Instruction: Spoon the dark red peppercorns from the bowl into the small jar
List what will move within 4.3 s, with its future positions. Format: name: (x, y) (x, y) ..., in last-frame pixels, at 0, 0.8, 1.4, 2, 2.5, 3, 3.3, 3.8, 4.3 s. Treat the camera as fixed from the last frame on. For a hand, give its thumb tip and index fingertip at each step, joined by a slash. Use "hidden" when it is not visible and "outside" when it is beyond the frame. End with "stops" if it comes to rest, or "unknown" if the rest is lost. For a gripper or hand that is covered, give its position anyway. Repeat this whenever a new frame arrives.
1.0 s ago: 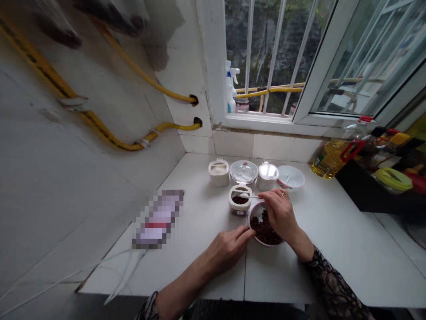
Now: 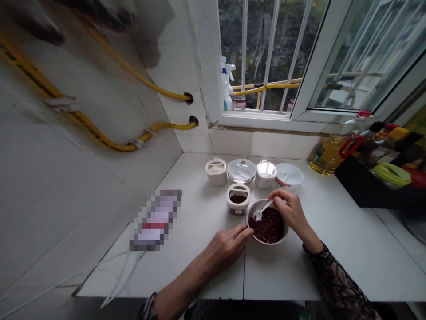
small white plastic spoon: (264, 209) (257, 193) (266, 203) (265, 209) (265, 208) (256, 189) (258, 195) (262, 210) (265, 209)
right hand: (275, 198)/(270, 201) (272, 190)/(266, 189) (280, 194)/(273, 198) (276, 197)/(270, 202) (276, 197)/(271, 200) (271, 189)/(266, 187) (275, 196)/(265, 196) (269, 202)/(263, 206) (275, 198)/(270, 200)

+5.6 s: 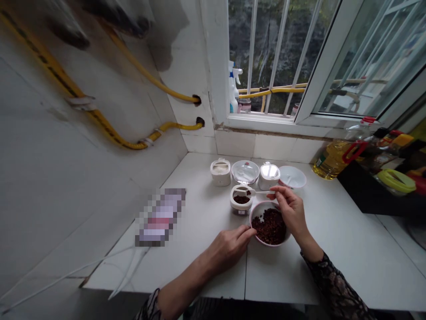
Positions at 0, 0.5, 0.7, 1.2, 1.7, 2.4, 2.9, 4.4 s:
small white plastic spoon: (260, 192) (268, 206) (265, 211) (266, 208) (263, 216) (266, 208) (257, 196) (266, 210)
right hand: (275, 192)/(270, 190) (282, 197)/(275, 200) (273, 204)/(267, 207) (275, 201)/(269, 204) (271, 205)/(265, 209) (278, 199)/(273, 200) (274, 199)/(265, 198) (278, 200)/(273, 201)

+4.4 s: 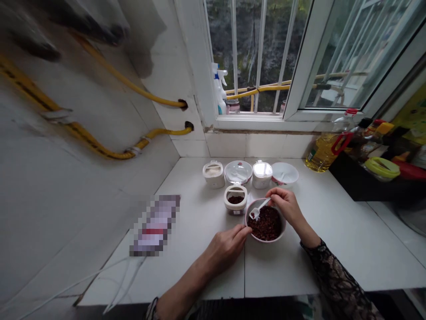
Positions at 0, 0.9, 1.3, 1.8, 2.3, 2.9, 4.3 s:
right hand: (271, 196)/(267, 198) (267, 200)/(261, 205) (272, 198)/(265, 202) (271, 199)/(264, 204) (271, 193)/(267, 195) (276, 193)/(269, 196) (273, 196)/(267, 200)

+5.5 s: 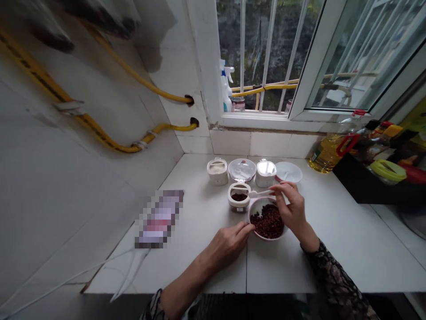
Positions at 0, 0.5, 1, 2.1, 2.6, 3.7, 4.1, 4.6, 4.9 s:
small white plastic spoon: (262, 193) (263, 207) (264, 208) (250, 194) (262, 209) (266, 205) (267, 205) (261, 191) (248, 193)
right hand: (278, 192)/(269, 192) (270, 199)/(264, 203) (274, 197)/(268, 201) (265, 197)/(254, 197) (267, 203)/(261, 206) (277, 196)/(270, 200) (277, 196)/(271, 199) (275, 186)/(270, 186) (263, 196)/(253, 196)

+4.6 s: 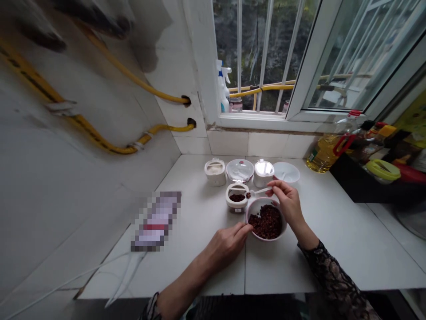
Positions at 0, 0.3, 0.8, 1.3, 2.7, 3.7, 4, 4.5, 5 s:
small white plastic spoon: (259, 191) (246, 193) (261, 209) (264, 205) (261, 208) (248, 193) (262, 196) (261, 208) (263, 207)
right hand: (272, 186)/(268, 186) (261, 197)/(251, 197) (266, 202)/(260, 205) (274, 195)/(269, 197) (269, 199)/(263, 203) (262, 194)/(255, 193) (276, 191)/(269, 193) (271, 198)/(264, 202) (274, 196)/(268, 200)

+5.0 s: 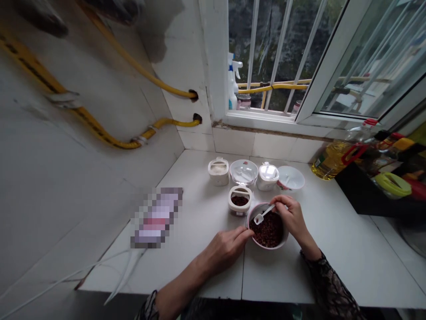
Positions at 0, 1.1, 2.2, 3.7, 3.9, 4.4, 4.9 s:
small white plastic spoon: (265, 212) (265, 215) (268, 206) (263, 215) (265, 213) (261, 194) (268, 210)
right hand: (277, 203)/(271, 206) (276, 204)/(270, 208) (281, 200)/(274, 202) (275, 204)/(267, 207) (277, 204)/(271, 207) (277, 193)/(271, 191) (279, 205)/(272, 207)

